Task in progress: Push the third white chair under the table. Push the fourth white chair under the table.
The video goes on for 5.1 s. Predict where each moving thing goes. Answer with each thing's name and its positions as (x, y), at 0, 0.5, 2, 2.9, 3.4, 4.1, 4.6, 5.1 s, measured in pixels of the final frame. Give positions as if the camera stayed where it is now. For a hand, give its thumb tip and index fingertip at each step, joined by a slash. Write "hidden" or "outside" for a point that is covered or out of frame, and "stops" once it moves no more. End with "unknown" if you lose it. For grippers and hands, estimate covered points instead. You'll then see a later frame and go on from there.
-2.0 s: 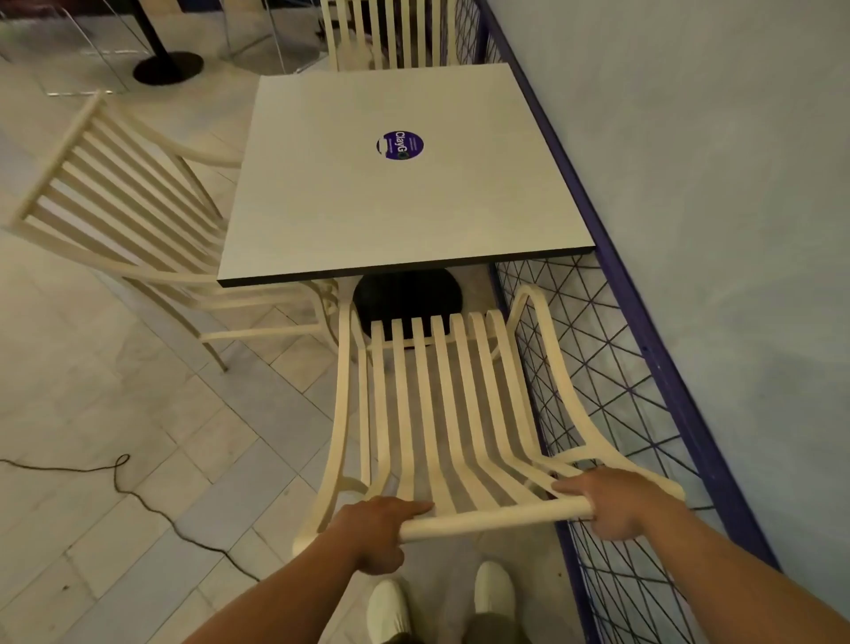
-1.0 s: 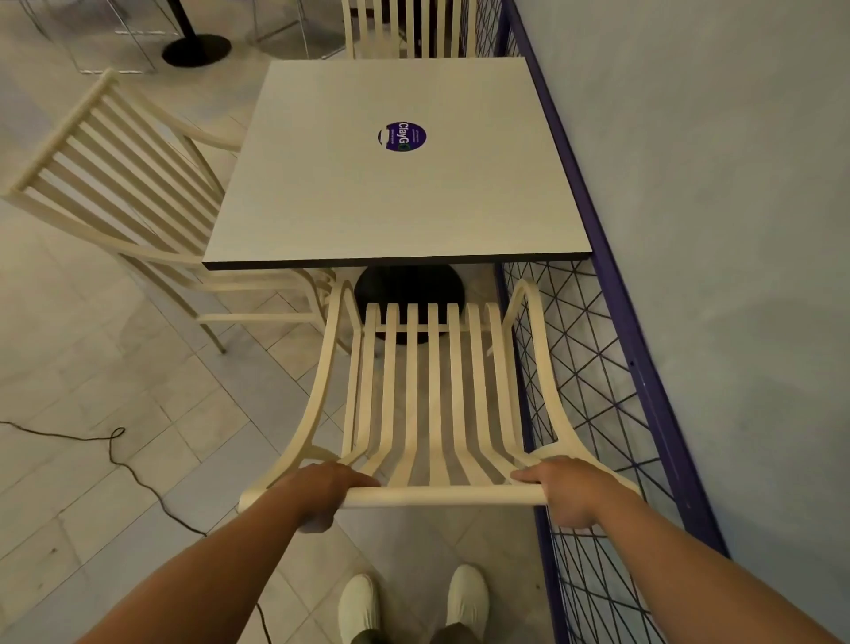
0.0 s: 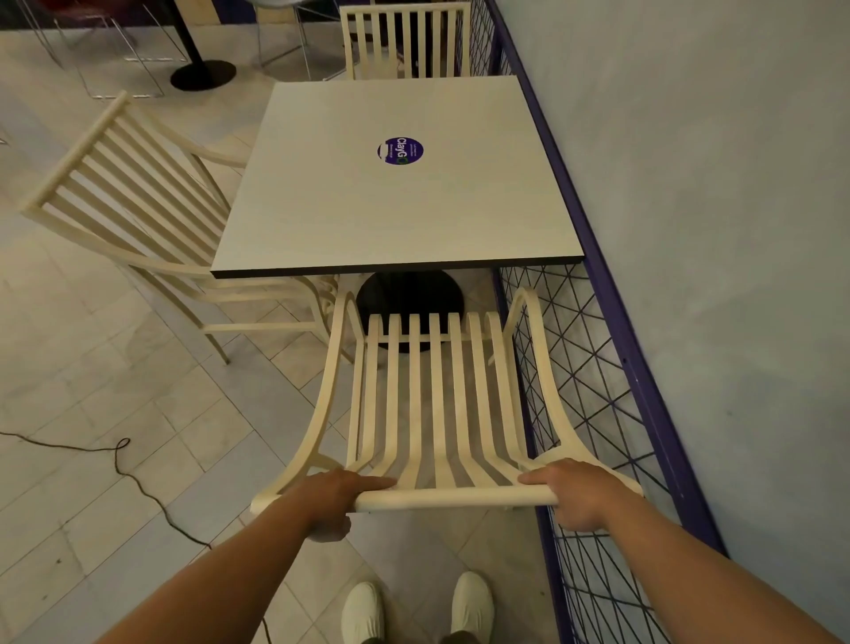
white slatted armchair: (436, 402) (437, 403) (442, 391) (445, 391) (449, 383) (441, 370) stops
left hand: (349, 521)/(393, 476) (351, 510)/(399, 469) (365, 484)/(408, 449) (375, 480)/(414, 448) (407, 495)/(415, 440) (186, 501)/(192, 454) outside outside
right hand: (559, 510)/(515, 470) (561, 501)/(511, 464) (559, 476)/(518, 445) (564, 472)/(523, 441) (508, 483)/(495, 440) (220, 455)/(239, 427) outside/(31, 420) outside

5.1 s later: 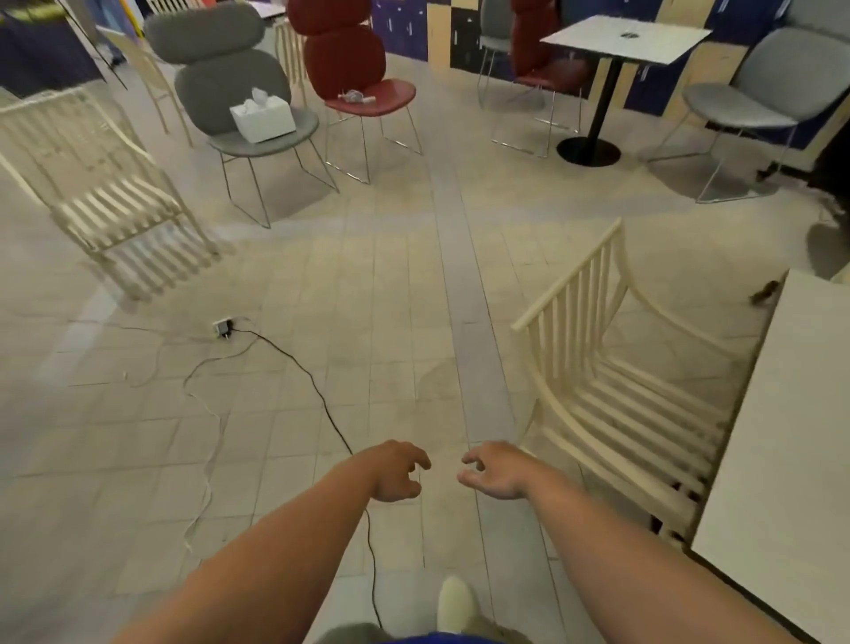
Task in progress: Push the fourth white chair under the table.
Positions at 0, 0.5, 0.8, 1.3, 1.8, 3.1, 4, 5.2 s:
white slatted armchair: (618, 385) (618, 385) (618, 385) (618, 385) (617, 360) (642, 354) (648, 343) (660, 331)
left hand: (419, 485)/(429, 462) (411, 320)/(424, 315) (422, 263)/(435, 264) (506, 231)/(524, 236) (563, 266)/(586, 285) (610, 259)/(610, 287) (618, 255)/(617, 284) (625, 257)/(625, 285)
right hand: (458, 476)/(467, 459) (436, 325)/(449, 326) (443, 274)/(458, 281) (511, 238)/(524, 251) (540, 293)/(566, 313) (562, 310)/(588, 312) (566, 313)/(594, 313) (573, 315)/(602, 315)

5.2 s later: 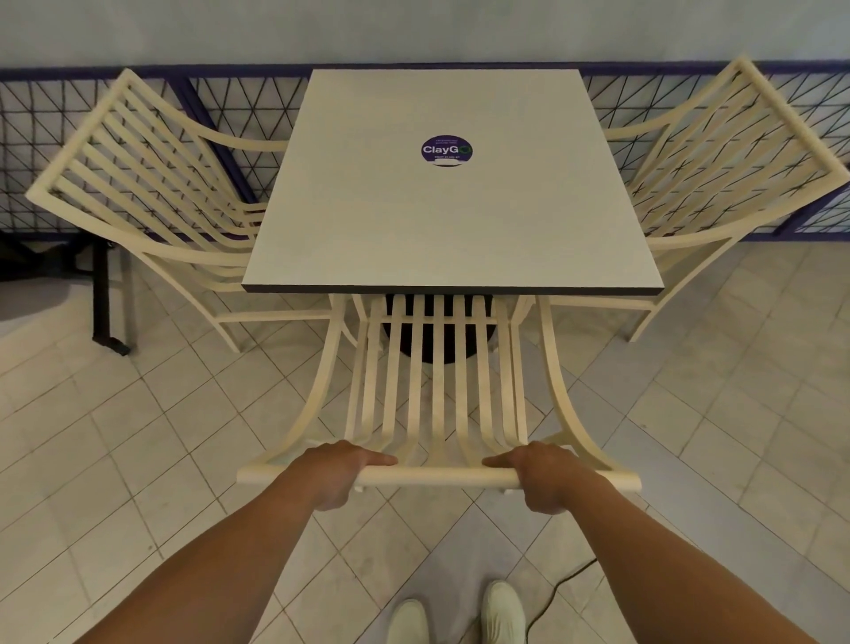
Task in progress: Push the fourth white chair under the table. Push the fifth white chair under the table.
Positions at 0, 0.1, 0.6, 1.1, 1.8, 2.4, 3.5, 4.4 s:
white slatted armchair: (438, 382) (438, 380) (438, 371) (441, 377) (447, 376) (445, 386) (435, 346) (435, 346)
left hand: (339, 479)/(400, 452) (339, 473)/(398, 448) (347, 460)/(403, 435) (355, 467)/(409, 443) (353, 470)/(411, 444) (401, 502)/(406, 434) outside outside
right hand: (528, 491)/(482, 455) (526, 487)/(481, 450) (529, 470)/(484, 437) (535, 476)/(488, 443) (539, 480)/(492, 445) (511, 490)/(497, 435) outside/(282, 629) outside

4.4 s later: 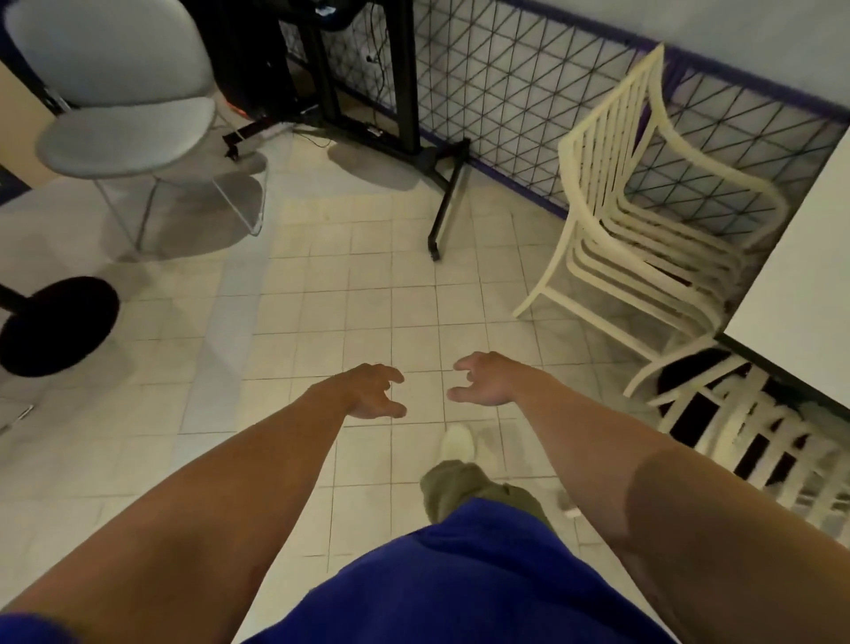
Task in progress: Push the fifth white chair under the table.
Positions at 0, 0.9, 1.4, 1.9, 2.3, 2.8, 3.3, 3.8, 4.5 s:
white slatted armchair: (651, 239) (651, 239) (651, 239) (651, 239) (652, 201) (648, 201) (658, 191) (667, 182) (687, 179)
left hand: (406, 410)/(401, 377) (405, 156)/(414, 151) (459, 91)/(471, 91) (565, 55)/(589, 55) (609, 86)/(637, 102) (626, 88)/(629, 115) (632, 87)/(631, 112) (644, 83)/(642, 109) (661, 88)/(658, 112)
right hand: (446, 395)/(457, 364) (436, 158)/(458, 158) (474, 98)/(495, 106) (571, 57)/(596, 64) (596, 97)/(618, 114) (595, 119)/(625, 113) (599, 117)/(631, 110) (609, 115)/(642, 108) (622, 122)/(657, 116)

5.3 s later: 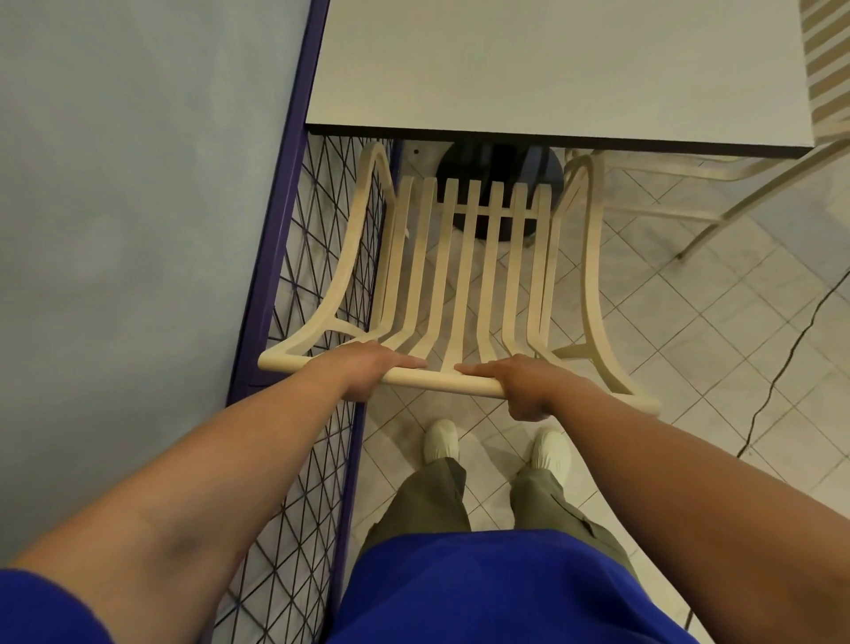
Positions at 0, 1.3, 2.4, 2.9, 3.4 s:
left hand: (370, 381)/(430, 358) (358, 378)/(422, 355) (420, 388)/(418, 354) (526, 354)/(488, 332) (711, 447)/(596, 429)
right hand: (511, 407)/(460, 362) (518, 401)/(472, 363) (472, 404)/(473, 359) (544, 338)/(522, 308) (682, 392)/(605, 355)

